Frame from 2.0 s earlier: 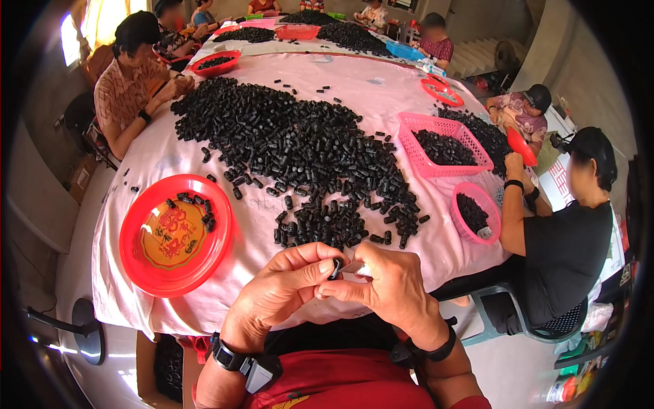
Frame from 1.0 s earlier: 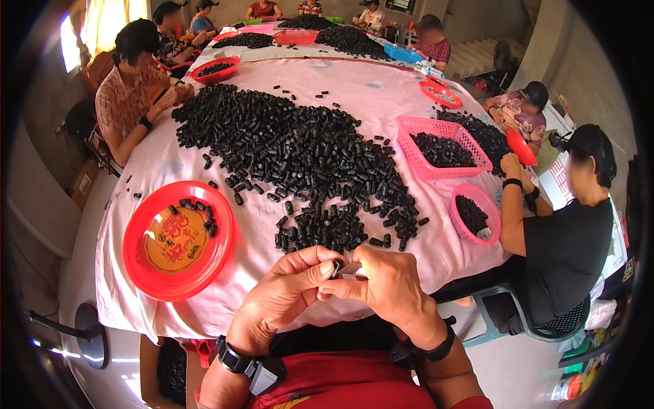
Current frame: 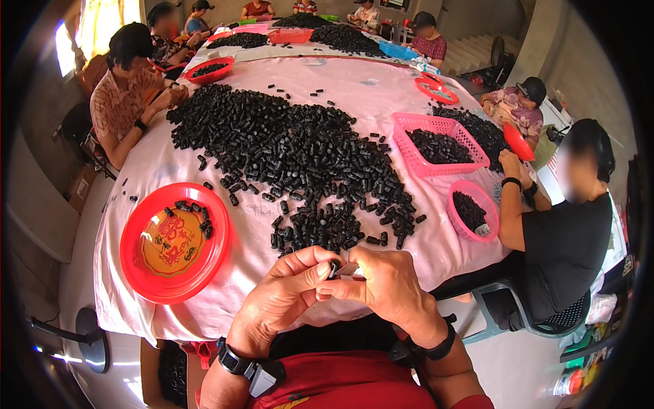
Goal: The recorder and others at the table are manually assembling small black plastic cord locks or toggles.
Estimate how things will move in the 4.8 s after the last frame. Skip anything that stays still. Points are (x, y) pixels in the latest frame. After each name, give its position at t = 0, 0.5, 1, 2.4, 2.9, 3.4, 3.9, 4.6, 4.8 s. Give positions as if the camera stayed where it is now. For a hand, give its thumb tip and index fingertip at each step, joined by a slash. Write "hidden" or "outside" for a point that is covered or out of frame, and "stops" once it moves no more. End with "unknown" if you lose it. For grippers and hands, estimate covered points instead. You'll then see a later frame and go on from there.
right hand: (321, 291)/(358, 274) (320, 291)/(356, 271) (319, 288)/(355, 273) (334, 279)/(340, 259) (320, 287)/(351, 268) (319, 289)/(355, 270) stops

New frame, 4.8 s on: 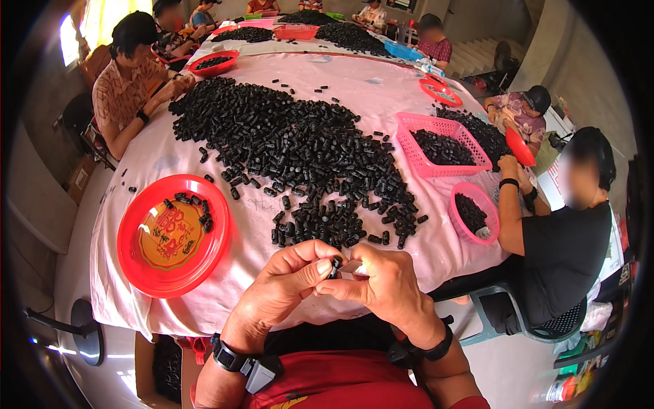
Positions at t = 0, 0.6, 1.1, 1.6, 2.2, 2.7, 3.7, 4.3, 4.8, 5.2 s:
small black plastic toggle: (335, 266) (335, 265) (333, 263) (329, 260) (326, 255) (332, 265) stops
left hand: (328, 262)/(340, 258) (326, 260)/(338, 257) (326, 256)/(339, 250) (315, 249)/(329, 243) (317, 252)/(331, 245) (324, 259)/(344, 254) stops
right hand: (319, 289)/(356, 272) (318, 287)/(354, 272) (323, 282)/(349, 268) (342, 270)/(343, 248) (330, 277)/(347, 261) (320, 287)/(353, 262) (320, 288)/(353, 267) (321, 287)/(354, 264) (321, 285)/(356, 267) (320, 285)/(350, 267)

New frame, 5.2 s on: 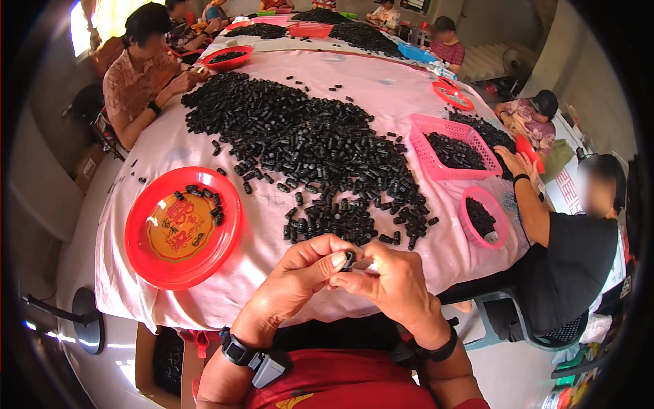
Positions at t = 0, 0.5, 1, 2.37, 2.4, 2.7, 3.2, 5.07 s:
small black plastic toggle: (347, 261) (345, 261) hidden (222, 239) stops
small blade with white wrapped handle: (366, 266) (386, 254) (382, 230) (364, 257) (364, 257) (365, 259) (368, 260) (362, 264)
left hand: (343, 255)/(356, 255) (338, 248)/(350, 250) (188, 192)/(203, 184) (329, 248)/(345, 243) (330, 249)/(345, 243) (333, 250)/(347, 245) (335, 254)/(349, 247) (336, 255)/(349, 245)
right hand: (332, 282)/(361, 265) (359, 248)/(365, 239) (378, 235)/(379, 231) (335, 274)/(363, 264) (336, 275)/(364, 264) (334, 277)/(365, 264) (334, 278)/(369, 264) (331, 281)/(367, 269)

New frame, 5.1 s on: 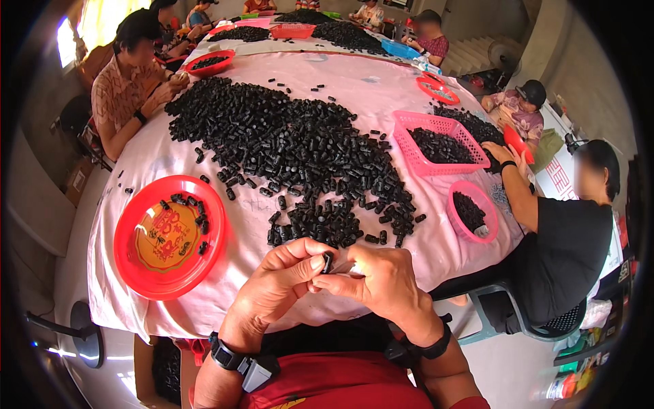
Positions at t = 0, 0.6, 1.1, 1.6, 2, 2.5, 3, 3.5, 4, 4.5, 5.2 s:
small blade with white wrapped handle: (347, 267) (349, 264) (358, 270) (363, 265) (355, 271) (350, 262) (350, 263) (350, 263) (348, 263) (344, 263) (353, 268)
left hand: (319, 259)/(331, 248) (320, 260)/(333, 252) (316, 254)/(329, 246) (308, 249)/(320, 244) (311, 250)/(323, 241) (315, 256)/(334, 247) (318, 257)/(339, 246) (319, 258)/(339, 245) (321, 256)/(339, 243) (318, 257)/(336, 246) (319, 251)/(327, 241)
right hand: (315, 285)/(353, 271) (318, 283)/(351, 264) (329, 274)/(339, 251) (335, 265)/(339, 244) (325, 275)/(338, 260) (316, 282)/(345, 262) (317, 281)/(344, 260) (316, 281)/(344, 261) (315, 281)/(342, 260) (318, 278)/(338, 258) (321, 276)/(331, 240)

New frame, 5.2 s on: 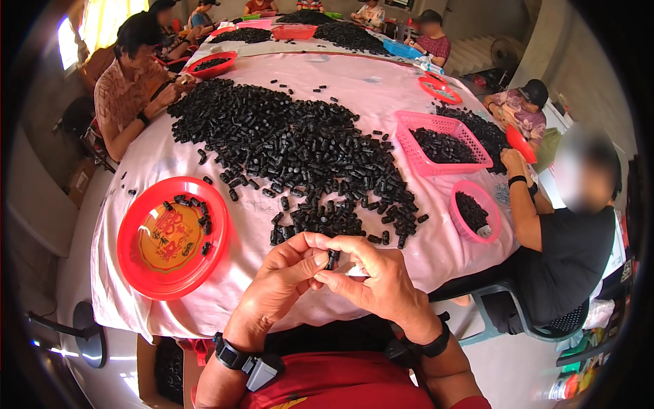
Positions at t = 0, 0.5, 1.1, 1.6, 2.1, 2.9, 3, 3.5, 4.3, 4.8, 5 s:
small black plastic toggle: (332, 260) (365, 239) (362, 239) (357, 245) (369, 242) (335, 261) stops
small blade with white wrapped handle: (355, 269) (386, 252) (385, 252) (380, 257) (393, 257) (361, 275) (361, 273) (356, 264) (355, 263) (361, 264) (360, 268)
left hand: (321, 252)/(329, 242) (402, 391)/(402, 362) outside outside (439, 389)/(446, 372) (325, 252)/(341, 253) (322, 251)/(339, 250) (322, 253)/(341, 250) (325, 254)/(340, 252) (320, 252)/(333, 247) (317, 249)/(332, 246)
right hand: (323, 278)/(333, 242) (353, 253)/(369, 227) (350, 253)/(362, 228) (344, 259)/(357, 233) (347, 257)/(361, 229) (330, 280)/(338, 240) (328, 281)/(340, 242) (322, 284)/(352, 265) (324, 279)/(355, 262) (331, 273)/(346, 252) (339, 273)/(337, 244)

